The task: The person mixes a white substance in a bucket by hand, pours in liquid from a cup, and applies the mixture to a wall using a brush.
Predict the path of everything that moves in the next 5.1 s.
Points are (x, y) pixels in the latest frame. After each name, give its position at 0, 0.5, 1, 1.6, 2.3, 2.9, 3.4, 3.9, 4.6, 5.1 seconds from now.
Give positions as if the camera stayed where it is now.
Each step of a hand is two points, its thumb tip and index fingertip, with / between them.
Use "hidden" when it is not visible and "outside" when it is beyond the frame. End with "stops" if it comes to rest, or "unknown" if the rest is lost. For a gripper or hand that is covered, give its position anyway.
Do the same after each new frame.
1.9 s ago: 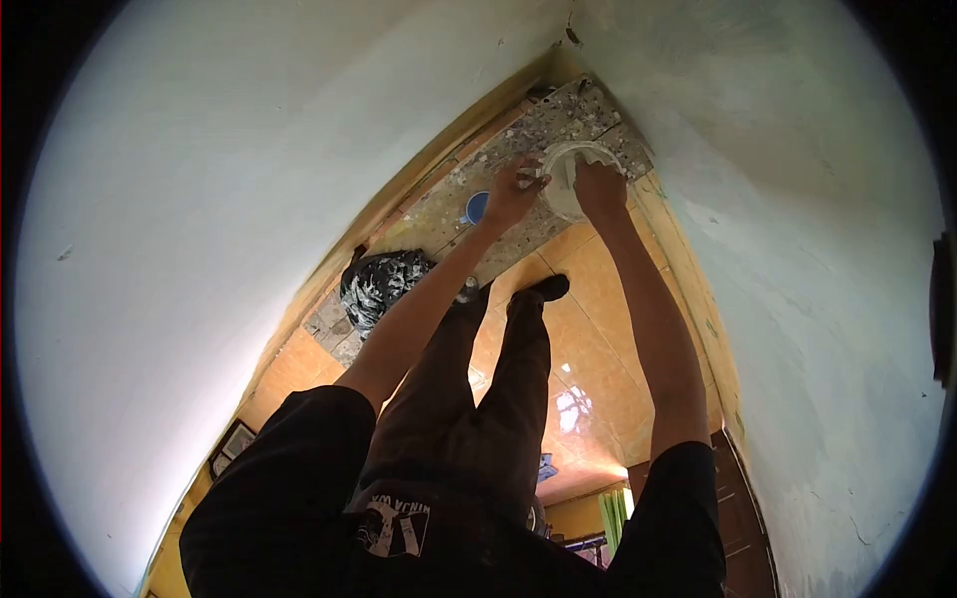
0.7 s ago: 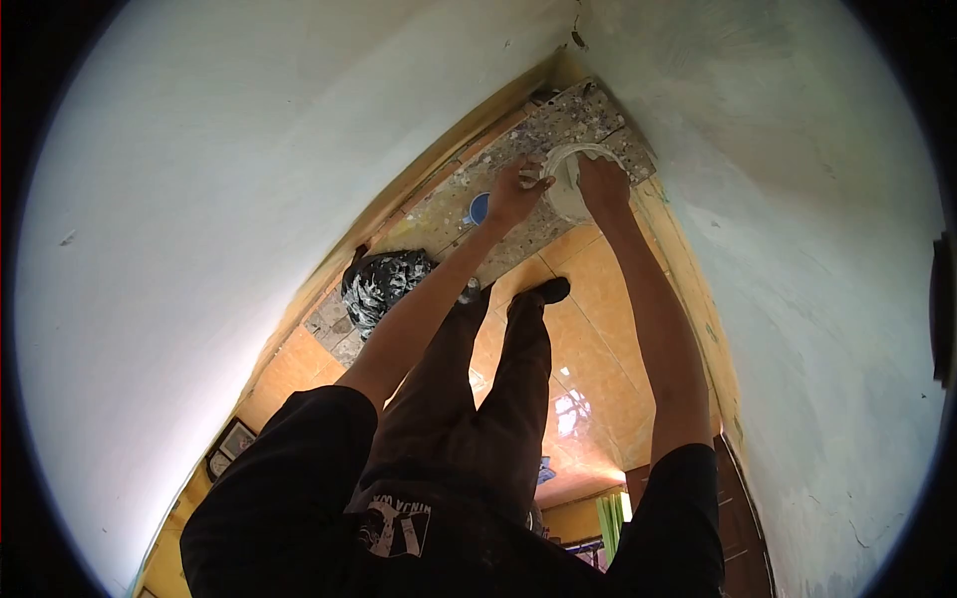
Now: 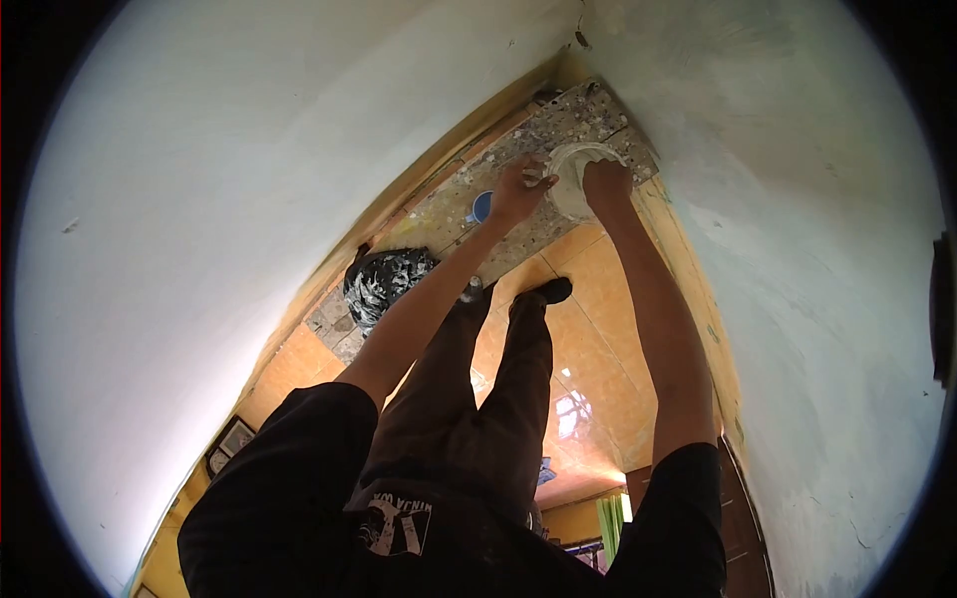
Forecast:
wide paint brush with green band: (583, 173) (582, 174) (583, 178) (586, 177) (601, 202) (629, 221) (675, 154) (684, 158) (706, 174) (717, 190)
left hand: (555, 180)/(543, 164) (555, 180)/(543, 163) (556, 178)/(543, 164) (555, 180)/(543, 167) (556, 179)/(544, 163) (556, 178)/(548, 160) (554, 199)/(544, 174) (572, 199)/(567, 179) (589, 217)/(588, 199) (603, 214)/(601, 198)
right hand: (594, 177)/(594, 179) (595, 177)/(595, 179) (595, 184)/(596, 185) (596, 187)/(603, 188) (620, 224)/(629, 233) (620, 250)/(610, 260) (670, 161)/(665, 173) (684, 163)/(675, 175) (689, 197)/(680, 212) (706, 218)/(697, 226)

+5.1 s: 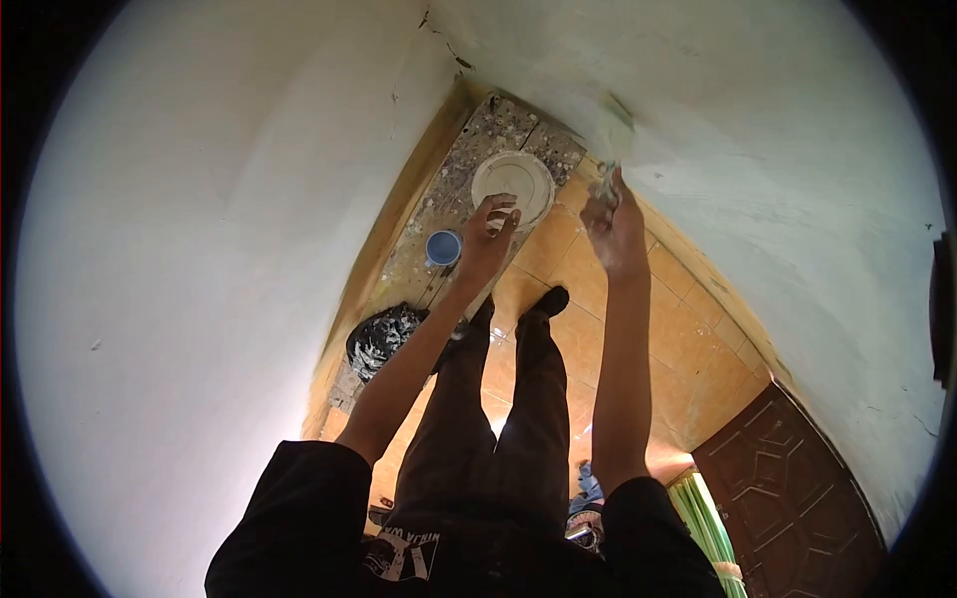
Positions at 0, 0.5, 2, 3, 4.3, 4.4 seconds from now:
wide paint brush with green band: (612, 141) (625, 158) (627, 149) (626, 148) (636, 186) (661, 187)
left hand: (518, 214)/(513, 200) (528, 224)/(523, 211) (578, 237)/(568, 216) (558, 237)/(549, 220) (576, 262)/(570, 244) (576, 263)/(570, 248)
right hand: (614, 172)/(607, 184) (625, 184)/(614, 199) (621, 174)/(615, 192) (614, 182)/(600, 197) (638, 198)/(629, 213) (661, 205)/(647, 220)

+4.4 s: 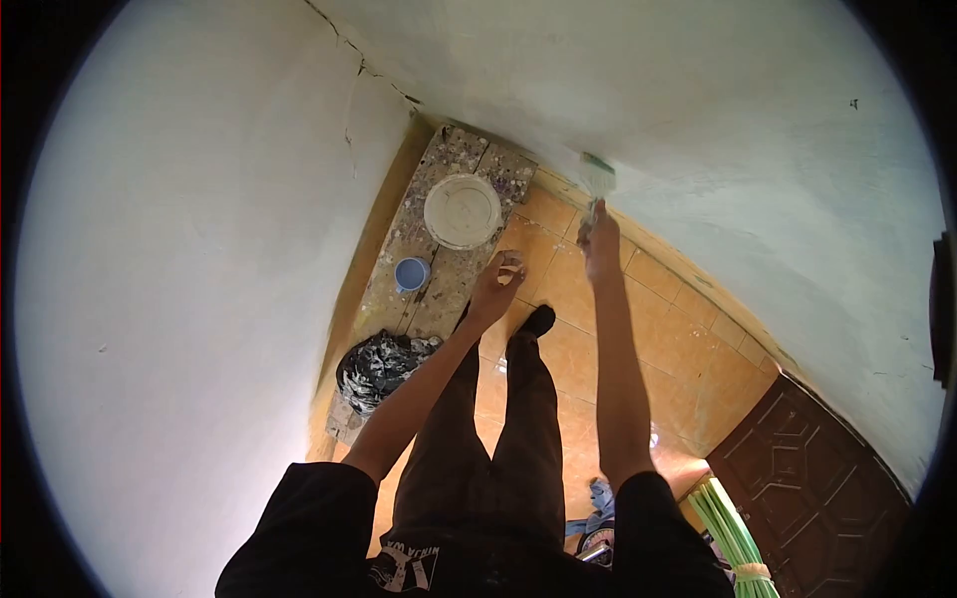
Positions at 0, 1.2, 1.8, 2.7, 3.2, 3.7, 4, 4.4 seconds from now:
wide paint brush with green band: (597, 182) (705, 232) (626, 230) (645, 219) (696, 226) (596, 226) (471, 219) (453, 210)
left hand: (524, 270)/(518, 257) (537, 326)/(535, 311) (543, 327)/(541, 313) (555, 334)/(552, 318) (535, 322)/(531, 309) (487, 280)/(476, 265) (439, 244)/(417, 232) (443, 234)/(420, 220)
right hand: (600, 200)/(589, 217) (703, 266)/(676, 263) (625, 242)/(611, 256) (636, 240)/(622, 253) (689, 256)/(665, 276) (595, 265)/(584, 278) (485, 237)/(507, 216) (457, 214)/(470, 200)

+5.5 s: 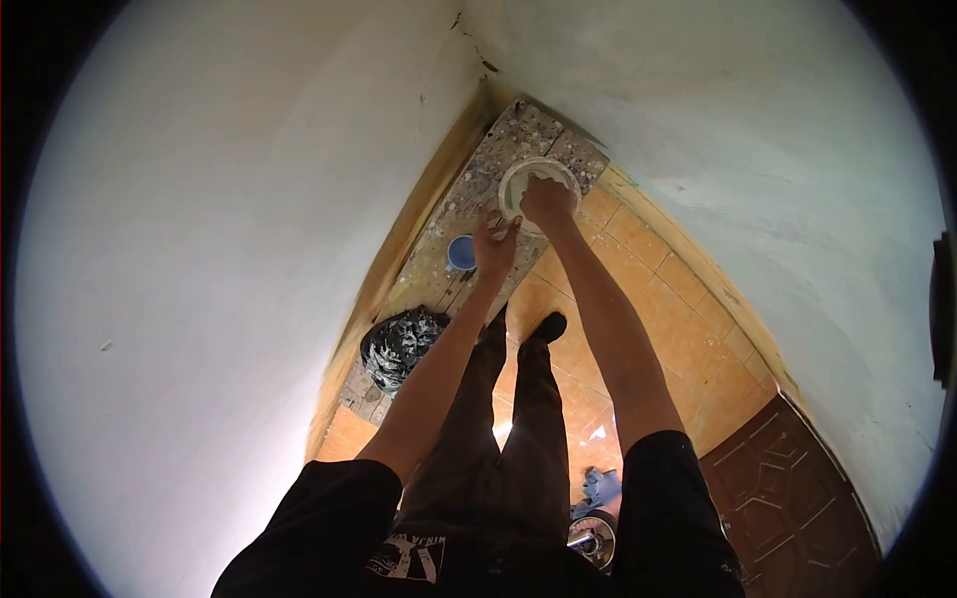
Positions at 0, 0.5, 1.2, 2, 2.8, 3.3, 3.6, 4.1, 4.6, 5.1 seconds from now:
wide paint brush with green band: (528, 185) (526, 189) (529, 187) (530, 195) (683, 287) (709, 246) (729, 282) (716, 273) (715, 267) (798, 285)
left hand: (519, 219)/(491, 201) (517, 220)/(490, 202) (518, 219)/(488, 204) (519, 220)/(492, 203) (510, 215)/(488, 198) (546, 319)/(537, 309) (578, 328)/(575, 313) (617, 316)/(619, 303) (617, 335)/(619, 323) (615, 326)/(616, 315)
right hand: (524, 196)/(534, 186) (523, 199)/(533, 189) (523, 193)/(535, 184) (535, 201)/(549, 193) (677, 313)/(663, 319) (702, 258)/(689, 261) (716, 298)/(700, 302) (710, 289)/(694, 295) (711, 283)/(695, 289) (781, 309)/(755, 310)

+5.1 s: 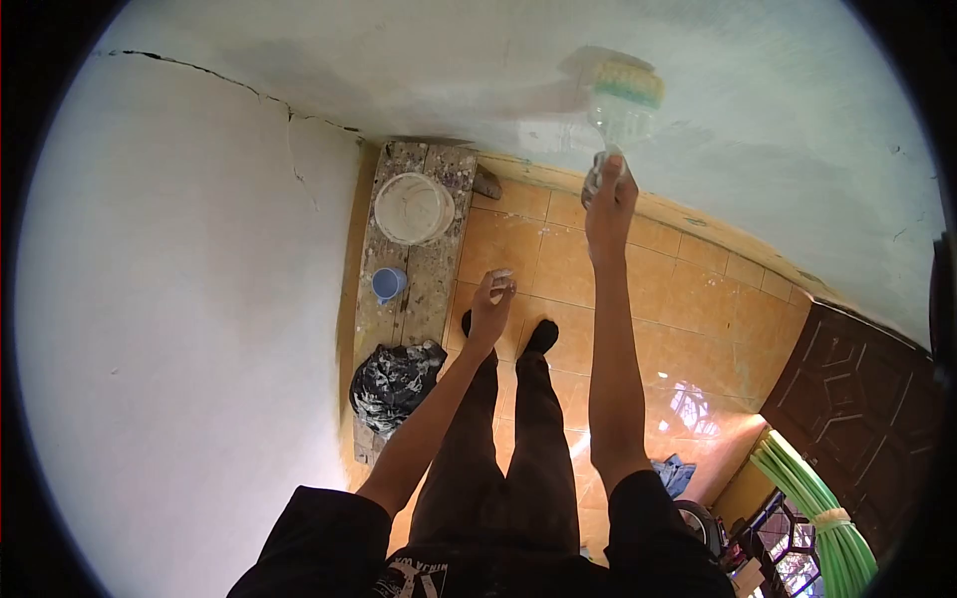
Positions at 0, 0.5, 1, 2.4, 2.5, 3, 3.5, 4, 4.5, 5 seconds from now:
wide paint brush with green band: (621, 117) (565, 167) (584, 139) (571, 151) (567, 168) (602, 146) (592, 192) (618, 118) (562, 166) (555, 142)
left hand: (513, 285)/(511, 274) (508, 294)/(507, 283) (513, 296)/(510, 285) (529, 291)/(525, 282) (522, 294)/(520, 285) (515, 308)/(513, 299) (525, 300)/(522, 291) (514, 300)/(512, 292) (497, 295)/(495, 288) (459, 289)/(455, 281)
right hand: (618, 154)/(596, 177) (564, 186)/(557, 206) (583, 168)/(569, 194) (567, 173)/(560, 178) (564, 189)/(561, 198) (607, 173)/(587, 195) (594, 200)/(581, 216) (614, 155)/(597, 183) (558, 183)/(551, 200) (558, 179)/(544, 202)

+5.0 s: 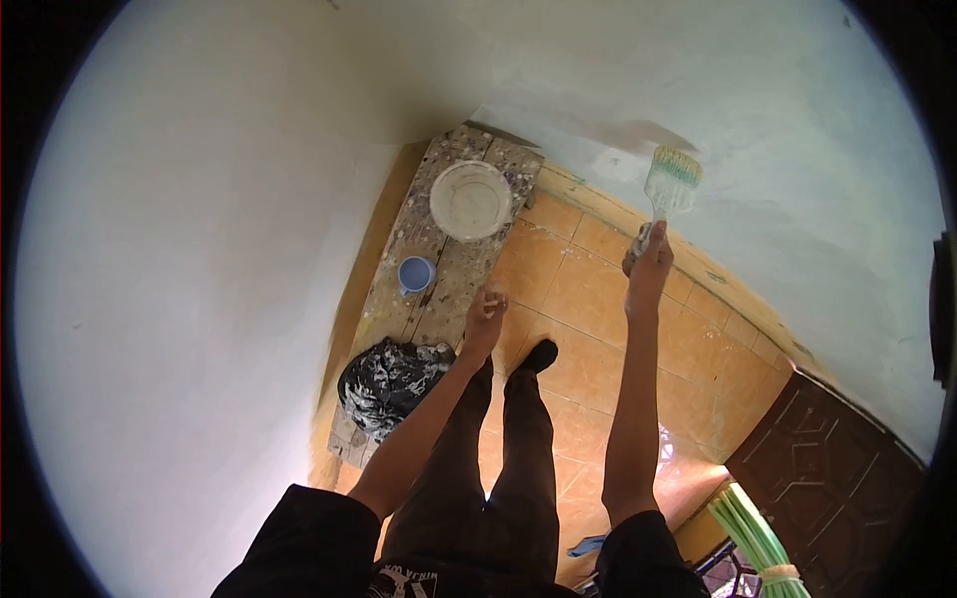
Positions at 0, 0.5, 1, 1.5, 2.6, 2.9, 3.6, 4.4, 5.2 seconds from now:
wide paint brush with green band: (668, 185) (480, 187) (469, 195) (465, 191) (465, 193) (464, 198) (474, 199) (466, 147) (429, 94)
left hand: (506, 301)/(500, 291) (446, 238)/(435, 236) (452, 233)/(436, 231) (453, 235)/(426, 218) (456, 236)/(428, 219) (455, 237)/(430, 222) (457, 235)/(428, 230) (438, 253)/(417, 246) (414, 282)/(402, 265)
right hand: (662, 223)/(640, 241) (505, 206)/(523, 182) (481, 206)/(485, 184) (470, 203)/(470, 182) (469, 198)/(466, 191) (469, 195)/(475, 193) (487, 205)/(511, 215) (457, 183)/(454, 205) (422, 116)/(419, 132)

